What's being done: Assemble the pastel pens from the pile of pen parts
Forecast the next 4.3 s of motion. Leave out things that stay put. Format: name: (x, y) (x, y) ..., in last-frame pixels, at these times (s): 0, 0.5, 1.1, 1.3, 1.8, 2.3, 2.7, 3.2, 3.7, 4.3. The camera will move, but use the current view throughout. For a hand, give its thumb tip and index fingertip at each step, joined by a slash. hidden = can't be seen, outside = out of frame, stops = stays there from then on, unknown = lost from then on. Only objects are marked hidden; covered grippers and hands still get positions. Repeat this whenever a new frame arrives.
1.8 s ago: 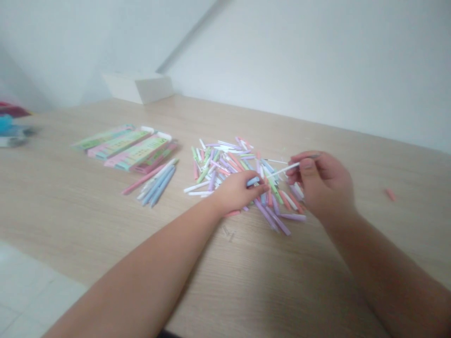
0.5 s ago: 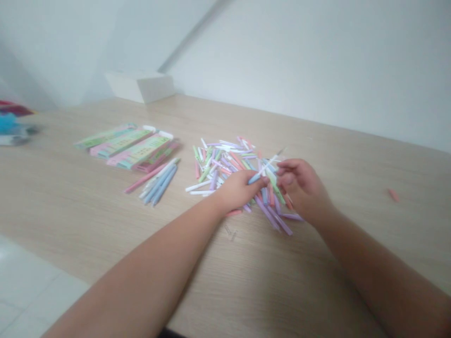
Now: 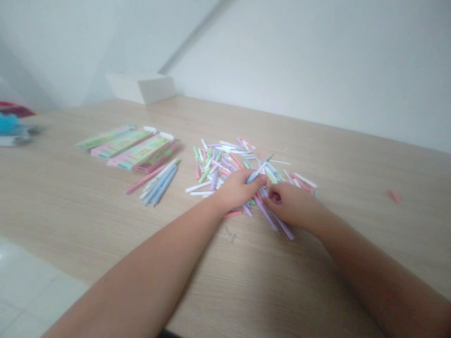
light blue pen front barrel: (253, 176) (252, 177) (256, 183) (256, 182) (260, 192) (261, 198) (259, 199) (259, 199) (260, 200) (262, 203)
white pen refill: (264, 165) (264, 169) (272, 178) (271, 178) (273, 191) (273, 200) (271, 200) (271, 200) (272, 201) (277, 205)
light blue pen rear barrel: hidden hidden hidden hidden (301, 211) (311, 208) (310, 209) (309, 210) (308, 209) (303, 212)
left hand: (267, 176)/(264, 186) (265, 177)/(260, 186) (267, 184)/(262, 191) (266, 184)/(263, 190) (265, 196)/(262, 197) (264, 203)/(260, 202) stops
right hand: (264, 198)/(274, 204) (259, 194)/(261, 195) (272, 202)/(265, 204) (275, 197)/(266, 193) (310, 209)/(306, 207) (309, 213)/(309, 207) (317, 213)/(315, 208) (314, 215)/(312, 209) (314, 214)/(311, 208) (302, 215)/(299, 211)

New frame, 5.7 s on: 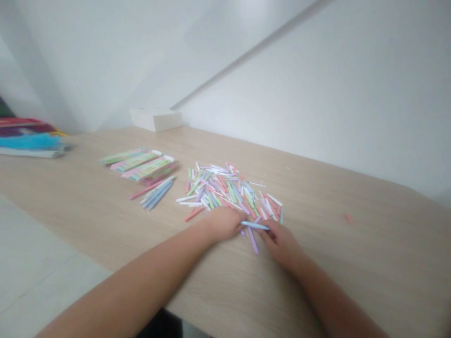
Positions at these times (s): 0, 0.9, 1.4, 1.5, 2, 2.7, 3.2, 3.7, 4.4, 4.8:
light blue pen front barrel: (246, 223) (245, 224) (248, 226) (249, 226) (247, 223) (252, 221) (252, 223) (250, 221) (243, 221) (239, 215)
light blue pen rear barrel: (260, 227) (260, 229) (262, 229) (259, 229) (263, 226) (268, 224) (267, 226) (267, 225) (268, 230) (271, 230)
left hand: (244, 226)/(240, 226) (244, 226)/(240, 227) (245, 228)/(242, 228) (246, 229)/(242, 228) (249, 231)/(247, 221) (250, 223)/(253, 224) (249, 224)/(252, 225) (248, 224)/(251, 224) (248, 225)/(255, 222) (243, 220)/(249, 215)
right hand: (260, 232)/(257, 233) (264, 232)/(258, 228) (260, 230)/(257, 230) (259, 228)/(259, 236) (264, 229)/(261, 228) (266, 227)/(266, 225) (267, 230)/(270, 217) (268, 229)/(270, 220) (261, 228)/(257, 226) (264, 227)/(259, 228)

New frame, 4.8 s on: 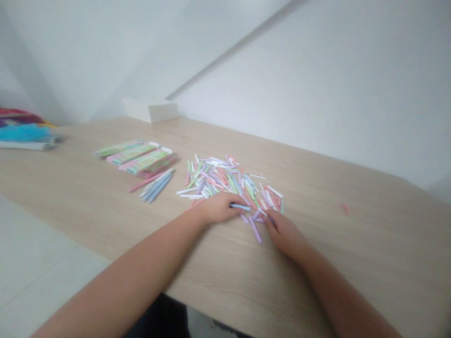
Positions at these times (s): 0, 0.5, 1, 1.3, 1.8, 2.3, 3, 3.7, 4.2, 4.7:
light blue pen front barrel: (240, 207) (234, 206) (241, 195) (237, 202) (232, 197) (247, 209) (242, 210) (246, 205) (246, 209) (249, 212)
left hand: (244, 212)/(250, 207) (233, 209)/(241, 209) (237, 201)/(245, 191) (236, 195)/(245, 195) (241, 202)/(237, 205) (246, 213)/(246, 212) (244, 213)/(242, 213) (247, 207)/(251, 206) (251, 212)/(253, 211) (250, 214)/(255, 213)

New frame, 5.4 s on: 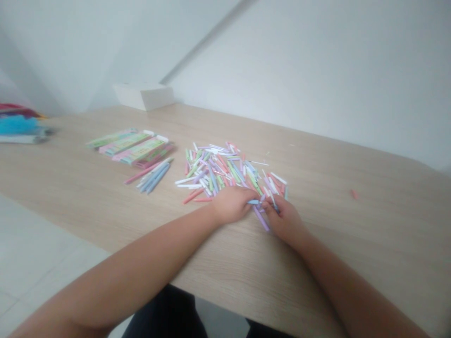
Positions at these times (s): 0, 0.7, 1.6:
white pen refill: (272, 198) (278, 198) (271, 209)
light blue pen rear barrel: (276, 208) (280, 207) (282, 217)
right hand: (264, 203)/(263, 209) (265, 206)/(261, 206) (270, 214)/(260, 205)

